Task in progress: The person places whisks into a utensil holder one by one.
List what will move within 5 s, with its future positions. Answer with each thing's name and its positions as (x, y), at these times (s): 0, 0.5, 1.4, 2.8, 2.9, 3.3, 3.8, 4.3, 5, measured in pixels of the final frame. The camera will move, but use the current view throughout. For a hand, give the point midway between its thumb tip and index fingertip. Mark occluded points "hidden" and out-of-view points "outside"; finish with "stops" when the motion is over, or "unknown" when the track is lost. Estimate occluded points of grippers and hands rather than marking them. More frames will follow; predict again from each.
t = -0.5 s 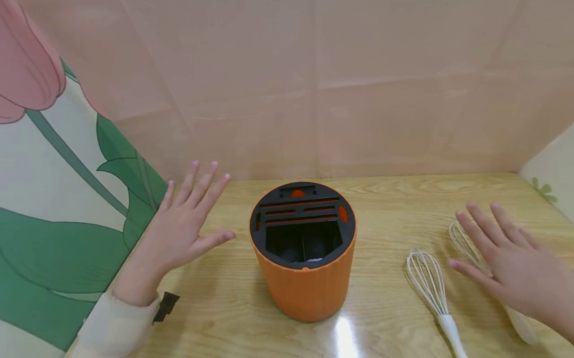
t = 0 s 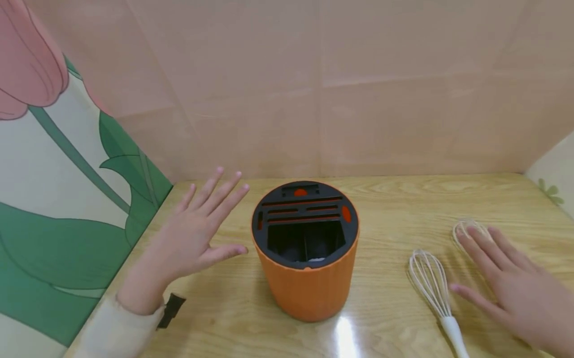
white whisk: (445, 313) (445, 313) (445, 313) (447, 301) (447, 300) (442, 294) (429, 285) (419, 279) (406, 264)
left hand: (259, 218) (275, 230) unknown
right hand: (467, 259) (459, 284) (451, 314) (456, 303) (456, 301) (451, 293) (435, 286) (426, 280) (415, 267)

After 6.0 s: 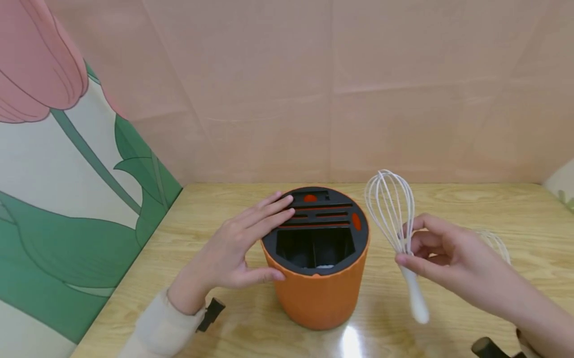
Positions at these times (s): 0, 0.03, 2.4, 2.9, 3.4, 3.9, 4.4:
white whisk: (404, 253) (404, 252) hidden (297, 213) (292, 230) (292, 246) hidden

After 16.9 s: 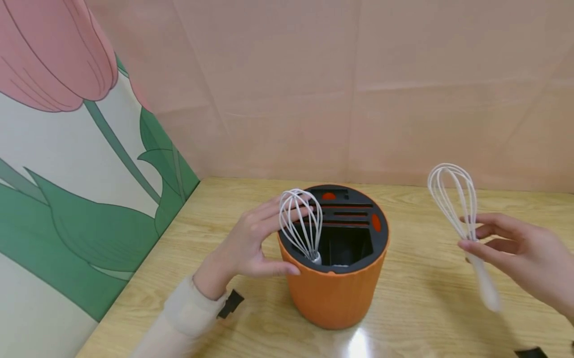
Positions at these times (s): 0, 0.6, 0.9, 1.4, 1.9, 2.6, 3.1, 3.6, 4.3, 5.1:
white whisk: (470, 239) (461, 231) (462, 219) (456, 204) (440, 196) (429, 181) (421, 184) (411, 187) (370, 219) (357, 237)
right hand: (475, 235) (467, 237) (469, 225) (466, 209) (450, 204) (440, 190) unknown

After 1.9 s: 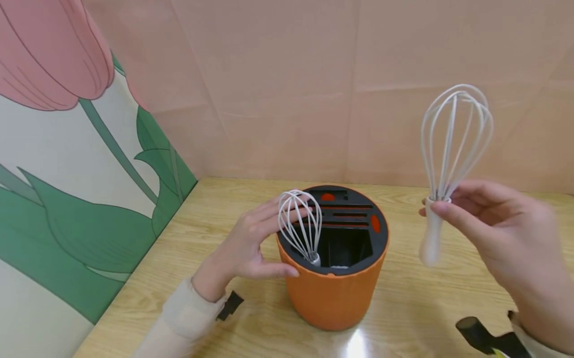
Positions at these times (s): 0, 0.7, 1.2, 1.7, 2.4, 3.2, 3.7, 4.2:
white whisk: (439, 197) (429, 182) (421, 185) (411, 188) (369, 220) (356, 238) (360, 247) (357, 238)
right hand: (450, 205) (440, 191) unknown

